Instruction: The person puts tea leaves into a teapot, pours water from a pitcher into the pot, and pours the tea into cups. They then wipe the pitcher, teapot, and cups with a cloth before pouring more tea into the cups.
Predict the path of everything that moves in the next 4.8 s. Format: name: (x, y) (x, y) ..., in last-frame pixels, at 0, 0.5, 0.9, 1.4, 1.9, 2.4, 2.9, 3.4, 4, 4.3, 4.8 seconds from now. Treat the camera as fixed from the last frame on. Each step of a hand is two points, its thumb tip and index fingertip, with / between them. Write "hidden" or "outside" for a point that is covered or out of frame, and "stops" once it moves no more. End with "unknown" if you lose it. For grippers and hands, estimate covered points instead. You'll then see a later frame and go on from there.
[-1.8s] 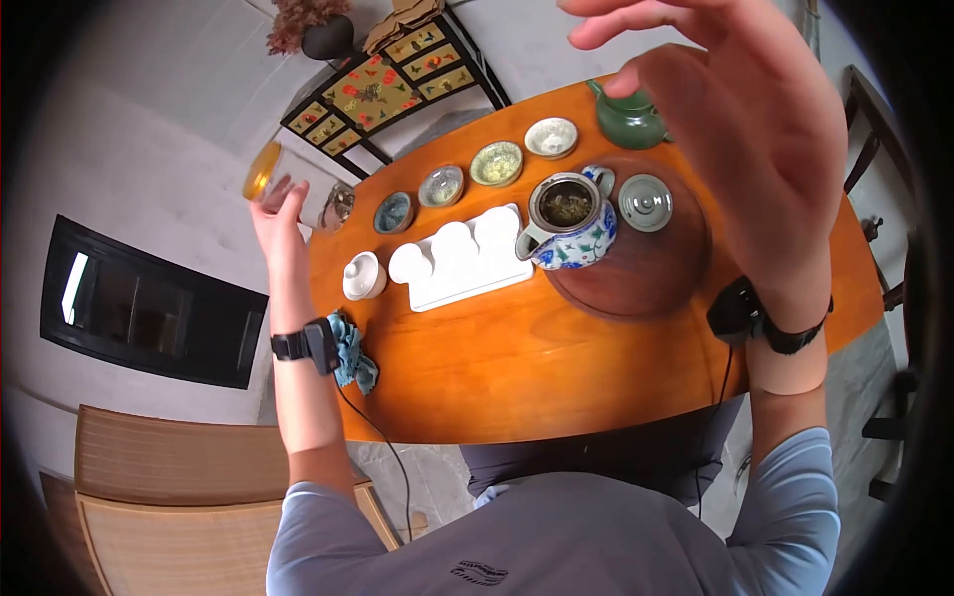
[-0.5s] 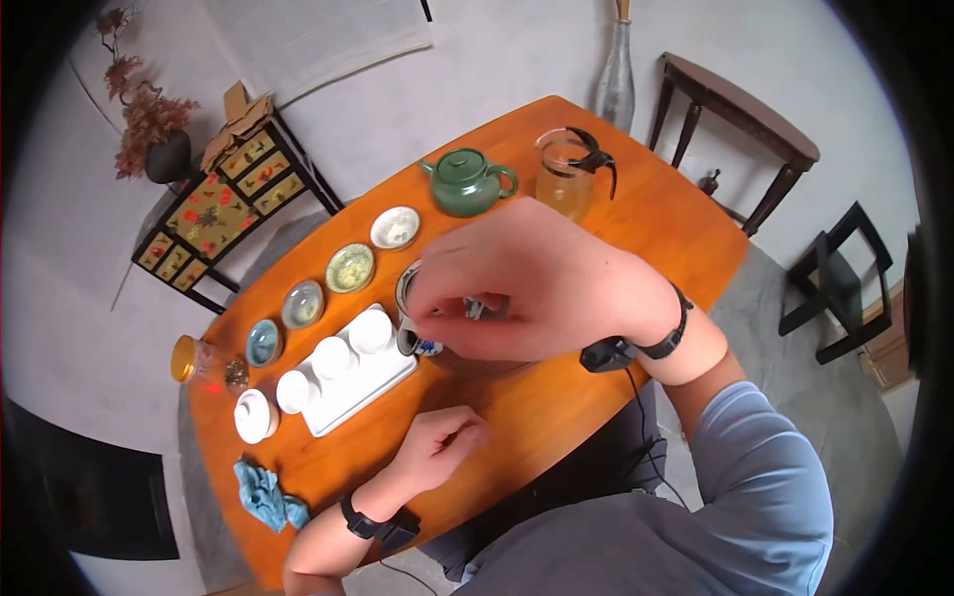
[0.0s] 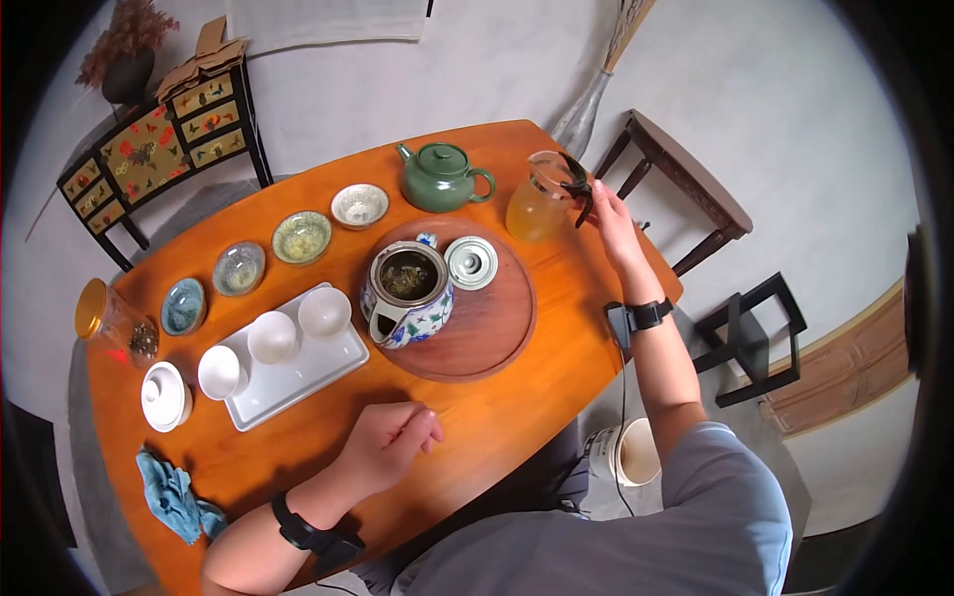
glass pitcher with black handle: (543, 198) (543, 198) (543, 198) (543, 198) (543, 198) (543, 198) (535, 200) (550, 216) (501, 246) (487, 251) (482, 249)
left hand: (431, 414)/(434, 441) (344, 407)/(341, 458) (140, 470)/(143, 497) (290, 496)/(307, 510) (465, 541)/(421, 535) (433, 450)/(406, 466) (438, 448)/(408, 464) (440, 444)/(412, 463) (438, 441)/(406, 461) (449, 446)/(413, 464) (451, 449)/(411, 464)
right hand: (595, 183)/(583, 187) (590, 185)/(576, 206) (499, 347)/(448, 353) (286, 457)/(238, 467) (446, 366)/(397, 422) (616, 175)/(608, 167) (580, 183)/(583, 215) (607, 177)/(613, 211) (532, 206)/(547, 227) (495, 225)/(517, 235) (481, 235)/(511, 235)

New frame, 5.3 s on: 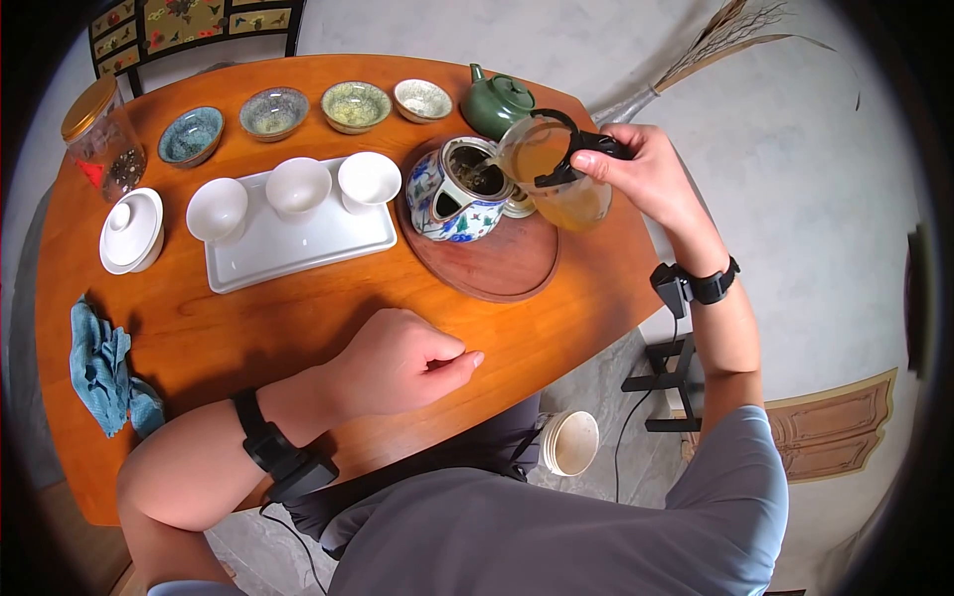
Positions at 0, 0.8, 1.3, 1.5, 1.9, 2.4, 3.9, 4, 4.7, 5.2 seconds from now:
glass pitcher with black handle: (556, 171) (573, 160) (574, 160) (572, 160) (566, 162) (592, 173) stops
blue and white teapot lid: (517, 198) (517, 198) (517, 198) (517, 198) (517, 198) (517, 198) (515, 197) (515, 197) (560, 154) (493, 165)
right hand: (569, 160)/(586, 169) (585, 154)/(599, 157) (586, 154)/(601, 158) (585, 156)/(602, 159) (579, 159)/(599, 165) (662, 132)/(656, 180) (529, 209)/(505, 178) (530, 210)/(509, 180) (557, 176)/(556, 126) (493, 196)/(513, 158)

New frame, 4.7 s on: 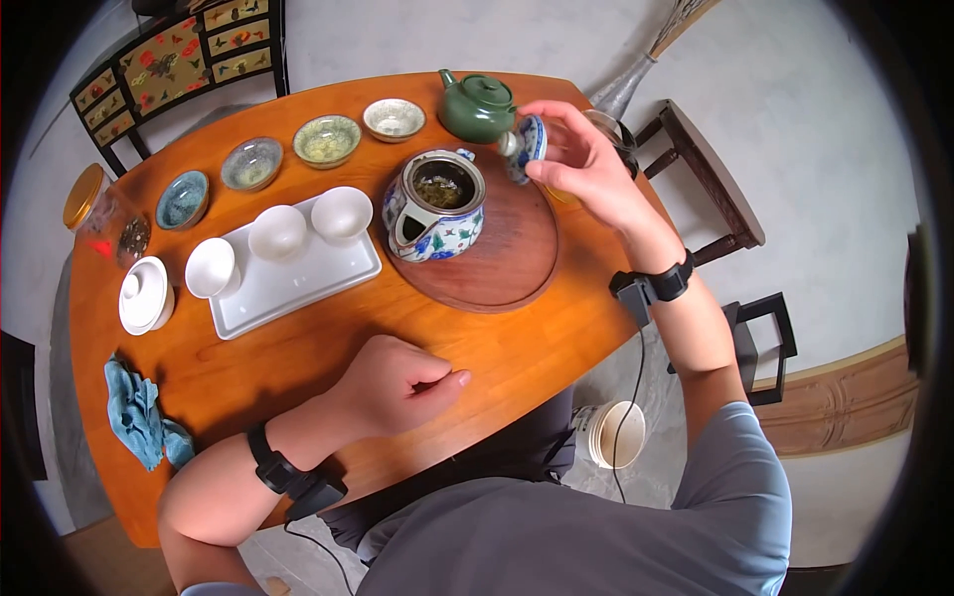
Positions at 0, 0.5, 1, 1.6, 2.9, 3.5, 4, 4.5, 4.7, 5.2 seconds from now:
blue and white floral teapot: (434, 207) (434, 207) (433, 210) (448, 216) (245, 133) (218, 138) stops
blue and white teapot lid: (526, 149) (449, 177) (436, 185) (433, 198) (178, 130) (157, 148) (157, 152) (152, 151) (150, 153) (155, 145)
left hand: (458, 380)/(408, 392) (462, 381)/(413, 395) (460, 379)/(408, 393) (463, 383)/(412, 399) (454, 383)/(431, 399) stops
right hand: (526, 173)/(518, 120) (459, 209)/(473, 166) (455, 233)/(432, 143) (446, 243)/(436, 156) (216, 146)/(206, 102) (194, 158)/(179, 125) (196, 159)/(178, 130) (191, 154)/(170, 127) (190, 156)/(167, 129) (194, 157)/(177, 120)

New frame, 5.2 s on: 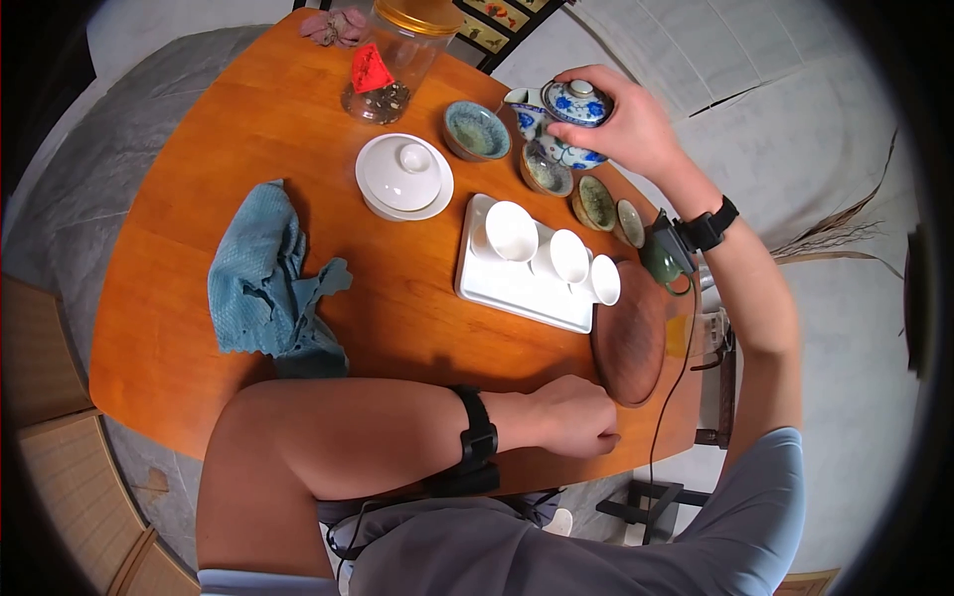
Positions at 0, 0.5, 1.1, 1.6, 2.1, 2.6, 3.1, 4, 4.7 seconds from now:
blue and white floral teapot: (563, 127) (600, 151) (618, 177) (620, 177) (626, 174) (630, 172) (642, 191) (656, 211) (663, 214)
blue and white teapot lid: (575, 101) (622, 126) (624, 160) (626, 162) (632, 163) (636, 163) (660, 170) (662, 203) (670, 206)
right hand: (557, 133)/(562, 86) (598, 141)/(603, 111) (611, 182)/(617, 145) (616, 185)/(619, 145) (623, 186)/(626, 145) (625, 184)/(632, 144) (640, 181)/(646, 156) (655, 223)/(660, 187) (657, 228)/(668, 192)

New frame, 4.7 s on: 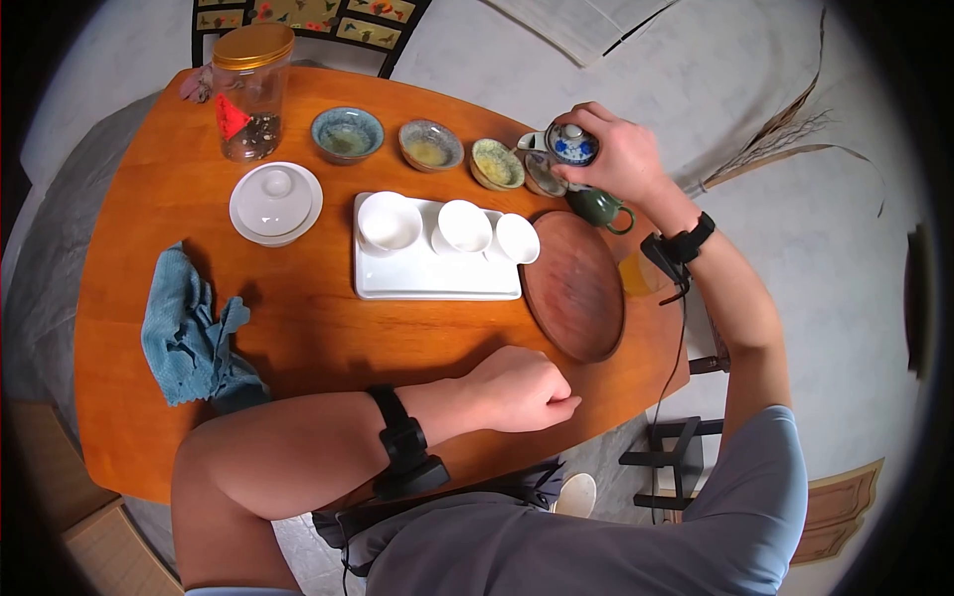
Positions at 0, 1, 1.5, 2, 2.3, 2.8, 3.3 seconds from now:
blue and white floral teapot: (565, 152) (589, 175) (590, 166) (599, 156) (600, 156) (591, 160) (587, 159)
blue and white teapot lid: (571, 142) (590, 159) (589, 158) (599, 151) (600, 151) (588, 158) (585, 158)
right hand: (563, 168)/(565, 128) (583, 182)/(589, 148) (592, 179)/(589, 143) (605, 174)/(597, 134) (607, 174)/(598, 134) (596, 181)/(584, 143) (596, 179)/(581, 143)

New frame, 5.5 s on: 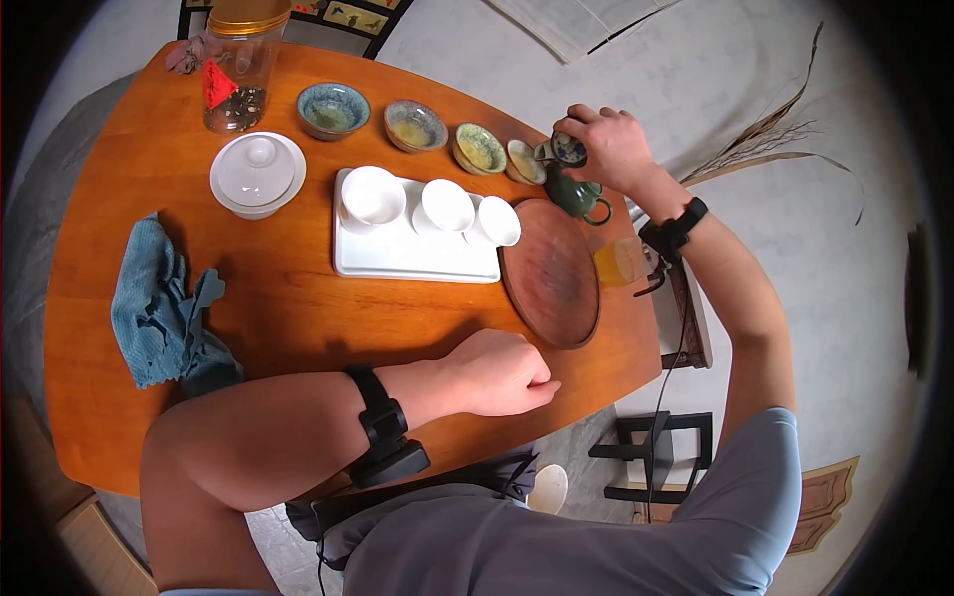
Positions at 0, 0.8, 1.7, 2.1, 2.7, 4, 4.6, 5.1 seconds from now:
blue and white floral teapot: (568, 153) (589, 179) (578, 168) (577, 175) (579, 225) (549, 247) stops
blue and white teapot lid: (568, 148) (608, 162) (583, 154) (584, 157) (605, 212) (574, 232) stops
left hand: (549, 385)/(512, 395) (552, 386)/(507, 390) (552, 385)/(508, 391) (549, 386)/(509, 393) (549, 386)/(507, 390) (549, 387)/(508, 389) (537, 394)/(509, 385) (603, 416)/(580, 415)
right hand: (574, 171)/(563, 131) (589, 167)/(597, 151) (571, 172)/(581, 141) (571, 176)/(583, 147) (595, 235)/(595, 186) (617, 266)/(605, 197) (609, 241)/(603, 256) (604, 241)/(599, 261)

